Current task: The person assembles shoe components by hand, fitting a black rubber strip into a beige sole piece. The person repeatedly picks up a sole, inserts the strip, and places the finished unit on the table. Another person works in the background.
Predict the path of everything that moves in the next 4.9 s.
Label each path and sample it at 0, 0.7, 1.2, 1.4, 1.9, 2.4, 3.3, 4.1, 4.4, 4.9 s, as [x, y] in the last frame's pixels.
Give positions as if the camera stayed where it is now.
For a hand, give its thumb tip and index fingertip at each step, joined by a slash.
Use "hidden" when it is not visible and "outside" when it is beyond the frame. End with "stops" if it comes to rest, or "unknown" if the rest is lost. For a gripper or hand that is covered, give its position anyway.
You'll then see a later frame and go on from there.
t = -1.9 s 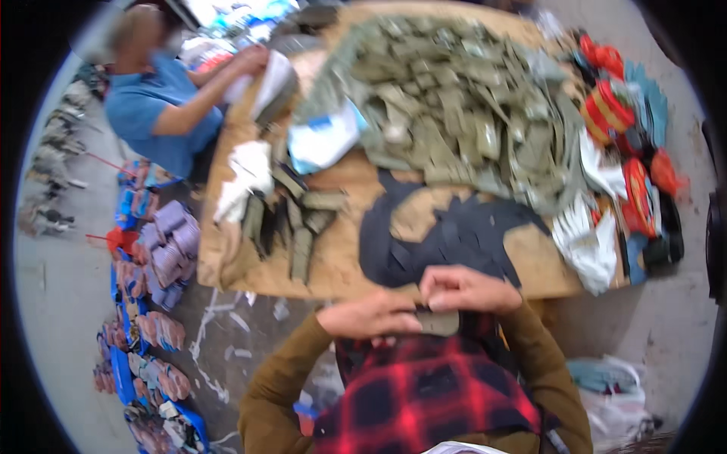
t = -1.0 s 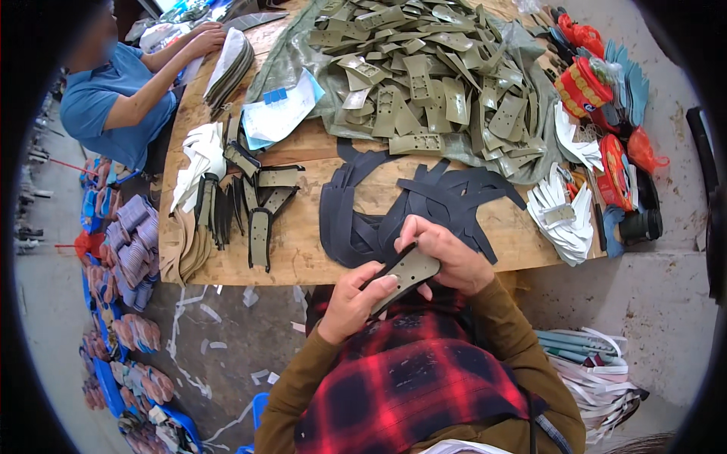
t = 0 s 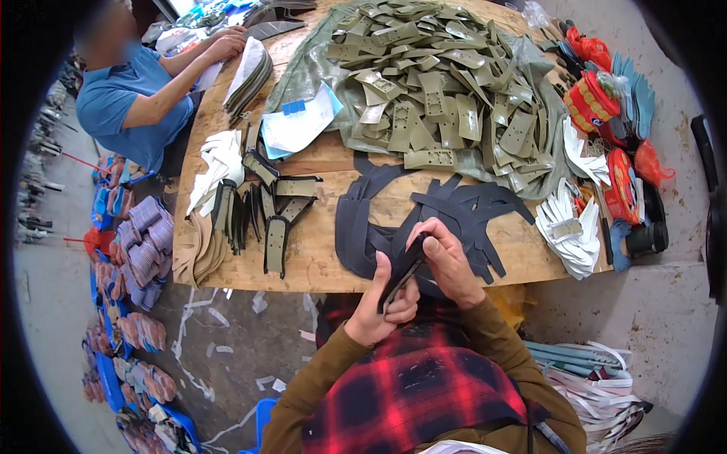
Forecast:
olive sole piece with black edging: [402, 272] [399, 279] [389, 287] [346, 275] [304, 245] stops
black rubber strip: hidden hidden hidden hidden [443, 208] [431, 247] [313, 328] [297, 266] [323, 280] [345, 257]
olive perforated sole piece: [378, 85] [378, 85] [378, 85] [378, 85] [378, 85] [378, 85] [378, 85] [378, 85] [375, 82] [441, 131]
left hand: [374, 253]/[406, 299] [401, 286]/[417, 286] [361, 277]/[402, 291] [331, 266]/[357, 270] [332, 262]/[320, 242] [433, 260]/[441, 246] [312, 353]/[313, 326] [296, 285]/[304, 266] [304, 276]/[322, 273] [329, 255]/[349, 238]
right hand: [425, 241]/[414, 236] [409, 251]/[398, 243] [393, 289]/[393, 250] [404, 286]/[402, 248] [469, 216]/[479, 212] [457, 259]/[453, 245] [316, 310]/[312, 304] [398, 123]/[395, 117] [377, 94]/[393, 84] [457, 131]/[440, 127]

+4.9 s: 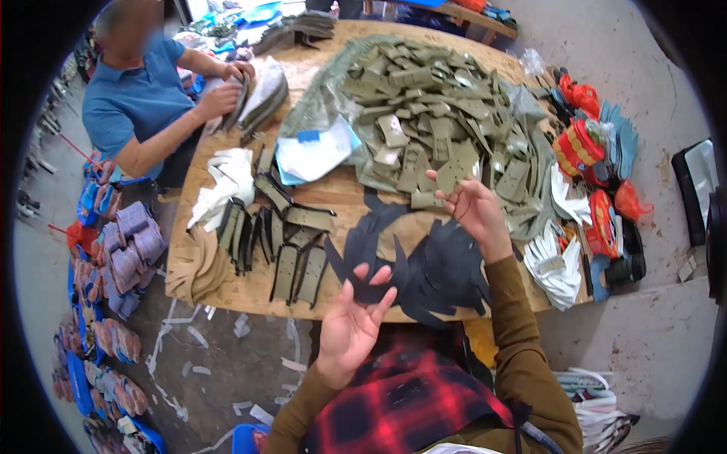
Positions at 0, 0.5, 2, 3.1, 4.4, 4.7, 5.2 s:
black rubber strip: [359, 286] [391, 293] [393, 280] [394, 309] [405, 289] [399, 297] [399, 281]
olive perforated sole piece: [452, 176] [441, 276] [425, 310] [410, 313] [419, 303] [412, 302] [384, 340]
left hand: [344, 283]/[364, 268] [379, 284]/[403, 275] [399, 285]/[410, 288] [390, 316]/[392, 303] [412, 315]/[402, 318] [412, 314]/[415, 288] [397, 338]/[380, 326]
right hand: [466, 177]/[451, 172] [433, 294]/[433, 270] [432, 314]/[435, 303] [421, 327]/[421, 309] [419, 326]/[412, 302] [411, 319]/[407, 291] [395, 304]/[384, 302]

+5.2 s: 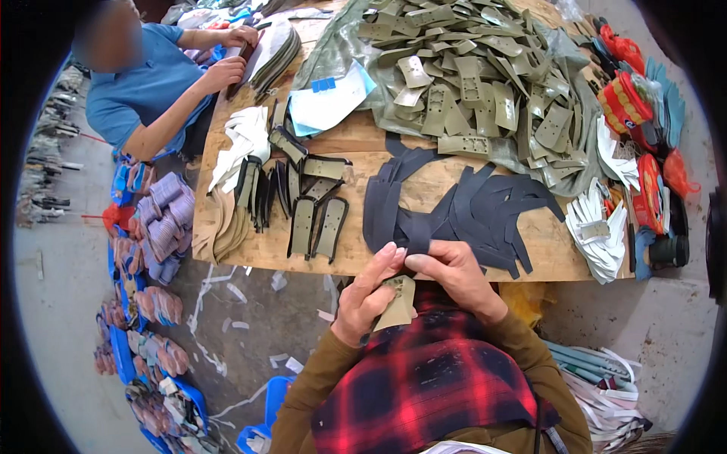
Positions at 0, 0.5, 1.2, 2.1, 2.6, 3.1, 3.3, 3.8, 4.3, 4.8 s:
black rubber strip: [417, 236] [417, 256] [425, 256] [418, 238] [406, 222] [430, 283] [423, 279] [425, 278] [437, 257] [433, 219]
olive perforated sole piece: [396, 303] [406, 290] [414, 272] [426, 279] [403, 250] [448, 306] [443, 300] [446, 295] [450, 268] [436, 241]
left hand: [413, 300]/[392, 288] [401, 278]/[393, 279] [397, 275]/[398, 265] [432, 279]/[422, 278] [376, 211]/[389, 225] [429, 317]/[429, 291] [425, 301]/[425, 285] [426, 293]/[420, 287] [440, 270]/[434, 276] [424, 250]/[429, 253]
right hand: [411, 262]/[401, 259] [409, 262]/[402, 256] [434, 259]/[415, 260] [433, 233]/[439, 255] [408, 249]/[419, 256] [437, 294]/[428, 299] [434, 284]/[430, 281] [435, 281]/[440, 270] [455, 234]/[454, 239] [451, 226]/[432, 199]

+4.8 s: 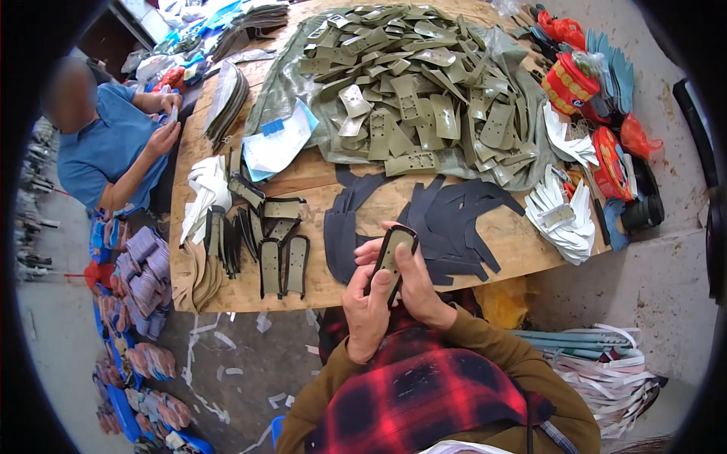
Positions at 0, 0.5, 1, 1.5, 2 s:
black rubber strip: [386, 241] [383, 268] [381, 268] [381, 288] [251, 234]
olive perforated sole piece: [393, 261] [391, 280] [389, 295] [390, 304] [256, 238]
left hand: [382, 271]/[390, 274] [360, 264]/[415, 291] [391, 291]/[406, 297] [366, 287]/[407, 296] [276, 251]/[241, 226]
right hand: [403, 244]/[383, 222] [396, 229]/[396, 236] [380, 276]/[380, 270] [393, 274]/[382, 270] [426, 239]/[431, 225]

